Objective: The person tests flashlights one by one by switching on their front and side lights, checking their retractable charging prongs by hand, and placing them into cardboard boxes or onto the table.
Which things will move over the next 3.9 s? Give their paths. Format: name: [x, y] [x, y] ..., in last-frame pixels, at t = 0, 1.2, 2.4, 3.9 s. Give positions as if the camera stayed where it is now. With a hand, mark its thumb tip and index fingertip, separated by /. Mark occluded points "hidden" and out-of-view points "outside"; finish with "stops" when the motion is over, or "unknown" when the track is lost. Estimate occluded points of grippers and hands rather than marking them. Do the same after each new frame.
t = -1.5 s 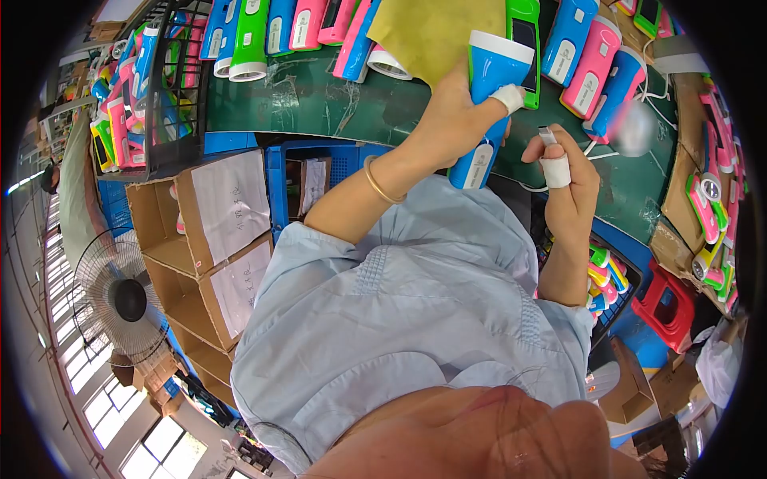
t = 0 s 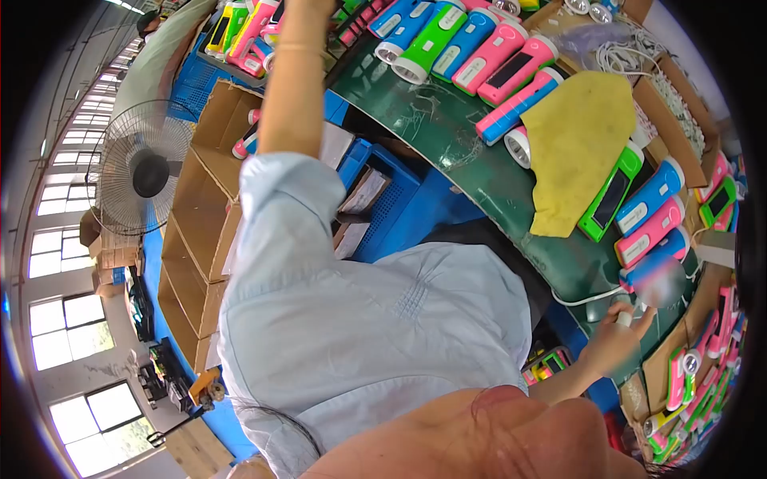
pink and yellow flashlight: hidden hidden [607, 229] [592, 208]
white charging cable: [599, 297] [597, 261] [593, 283] [592, 243]
left hand: outside outside [634, 209]/[633, 217] [621, 199]/[613, 203]
right hand: [627, 309]/[649, 290] [578, 275]/[572, 254] [573, 284]/[576, 276] [592, 250]/[597, 242]

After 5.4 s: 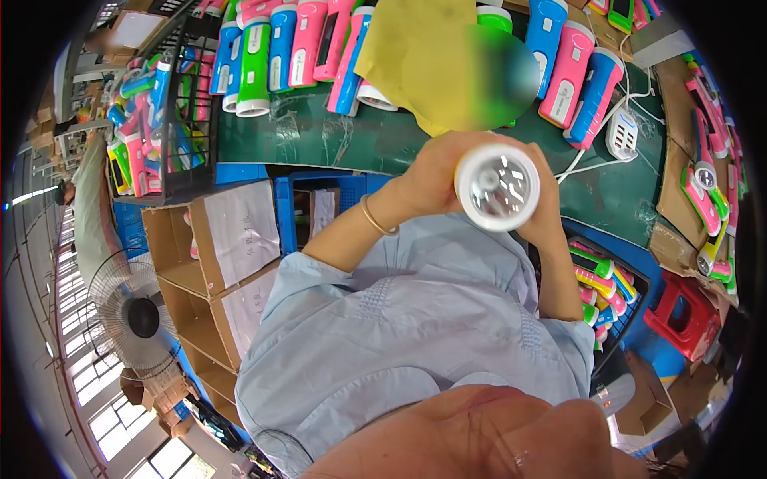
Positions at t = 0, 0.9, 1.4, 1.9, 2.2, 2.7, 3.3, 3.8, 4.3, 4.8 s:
pink and yellow flashlight: [494, 186] [471, 123] [482, 119] [469, 92] [302, 62] hidden hidden hidden hidden hidden
green and yellow flashlight: outside outside outside outside outside outside outside [531, 106] [478, 105] [461, 49]
white charging cable: [561, 176] [528, 171] [509, 114] [546, 184] [535, 199] [556, 156] [546, 146] [496, 213] [534, 159] [544, 197]
left hand: [499, 205]/[504, 148] [500, 109]/[485, 78] [504, 141]/[486, 89] [495, 93]/[463, 56] [300, 30]/[280, 16] [159, 45]/[149, 41] outside [472, 175]/[467, 128] [494, 63]/[506, 70] [489, 37]/[478, 22]
right hand: [483, 195]/[502, 142] [529, 173]/[519, 185] [510, 120]/[520, 134] [564, 157]/[556, 135] [558, 157]/[552, 129] [543, 164]/[535, 132] [528, 159]/[521, 133] [511, 151]/[503, 135] [520, 173]/[514, 163] [560, 157]/[550, 139]

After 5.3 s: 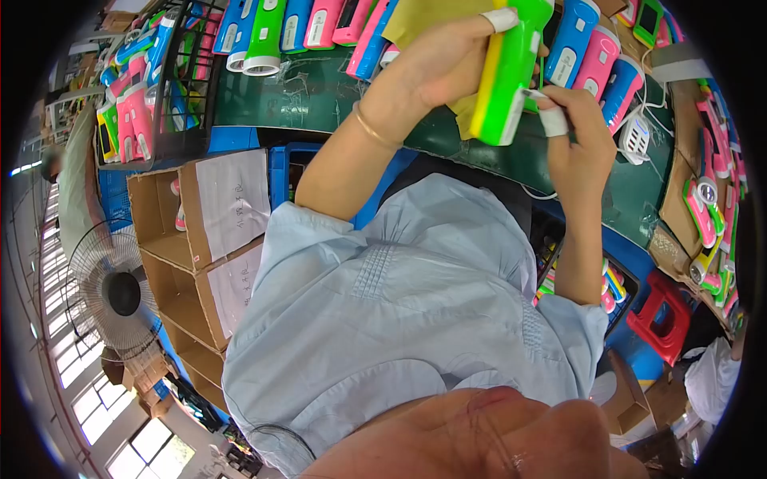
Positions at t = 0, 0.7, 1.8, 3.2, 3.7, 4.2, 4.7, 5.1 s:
green and yellow flashlight: [509, 66] [481, 85] [494, 114] [501, 60] [551, 69] hidden hidden hidden
pink and yellow flashlight: hidden hidden hidden hidden hidden outside outside [500, 123]
white charging cable: [532, 96] [559, 185] [531, 149] [565, 166] stops
left hand: [505, 9]/[532, 23] [436, 23]/[494, 42] [522, 131]/[497, 78] [503, 72]/[510, 14] [518, 23]/[533, 17] outside [532, 51]/outside [530, 116]/[525, 80]
right hand: [542, 101]/[548, 93] [488, 200]/[495, 184] [534, 155]/[523, 159] [587, 137]/[576, 112] [541, 121]/[557, 107] [723, 152]/[726, 162] [569, 57]/[548, 39] [483, 152]/[495, 109]

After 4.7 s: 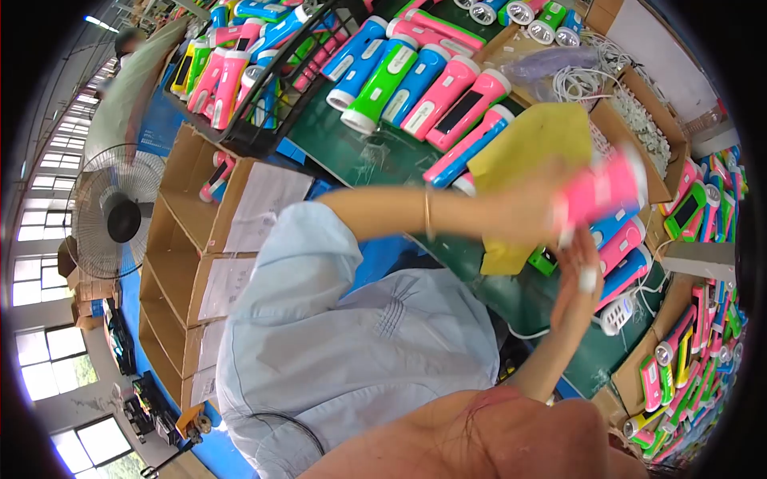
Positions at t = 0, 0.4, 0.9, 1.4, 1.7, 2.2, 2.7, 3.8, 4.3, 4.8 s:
pink and yellow flashlight: [596, 194] [515, 282] [552, 246] [549, 189] [552, 221] [527, 245] [518, 237] [540, 207] hidden hidden
white charging cable: [527, 335] [527, 335] [527, 335] [541, 342] [529, 346] [561, 331] [530, 312] [509, 339] hidden hidden
left hand: [568, 237]/[587, 172] [538, 290]/[551, 258] [588, 226]/[591, 232] [587, 184]/[575, 127] [578, 191]/[578, 206] [533, 215]/[566, 241] [507, 202]/[565, 222] [538, 246]/[537, 182] unknown
right hand: [592, 254]/[586, 227] [492, 297]/[518, 268] [554, 310]/[562, 294] [570, 309]/[571, 294] [565, 287]/[566, 279] [493, 319]/[501, 313] [506, 286]/[531, 290] [540, 247]/[542, 243] unknown

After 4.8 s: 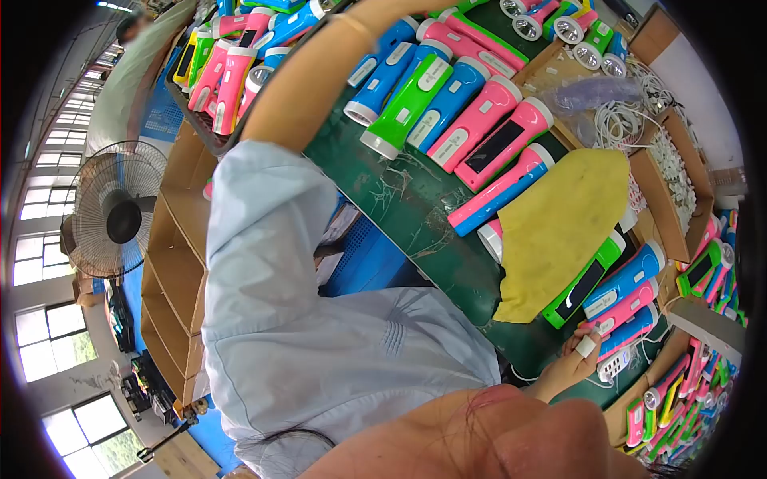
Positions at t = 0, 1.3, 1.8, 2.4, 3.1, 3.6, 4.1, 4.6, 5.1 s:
green and pink flashlight: hidden [546, 327] [579, 318] [569, 274] [558, 336] [550, 340] [544, 346] [548, 339] [566, 321]
white charging cable: hidden [548, 346] [554, 353] [540, 371] [504, 354] [536, 351] [546, 341] [571, 336] [557, 309]

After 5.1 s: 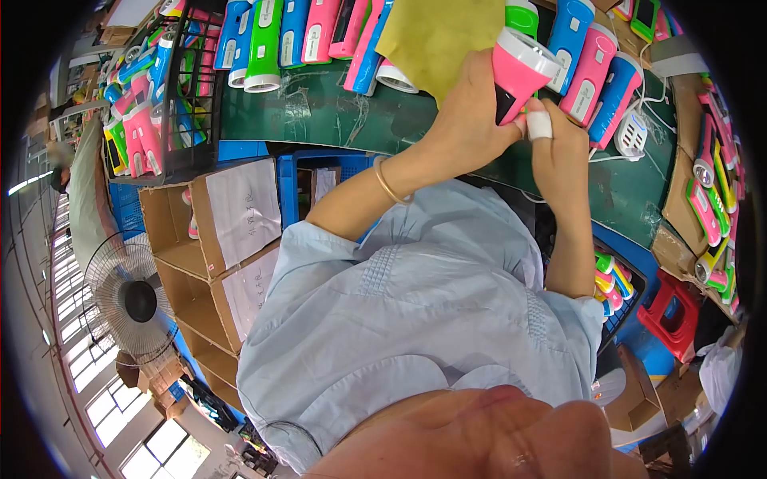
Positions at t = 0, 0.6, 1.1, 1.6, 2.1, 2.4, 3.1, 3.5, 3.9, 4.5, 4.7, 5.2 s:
green and pink flashlight: [513, 86] [477, 66] [497, 58] [664, 106] hidden hidden hidden hidden hidden hidden hidden hidden
blue and pink flashlight: hidden hidden hidden hidden outside outside [492, 109] [494, 83] [492, 30] [489, 78] [493, 96] [499, 109]
white charging cable: [531, 114] [541, 99] [568, 187] [568, 187] [568, 187] [567, 186] [575, 167] [536, 148] [563, 191] [525, 98] [526, 151] [537, 171]
left hand: [530, 120]/[506, 59] [479, 40]/[500, 13] outside/[523, 26] outside outside unknown
right hand: [532, 113]/[531, 109] [496, 122]/[533, 98] [506, 84]/[505, 72] [678, 115]/[654, 97] unknown

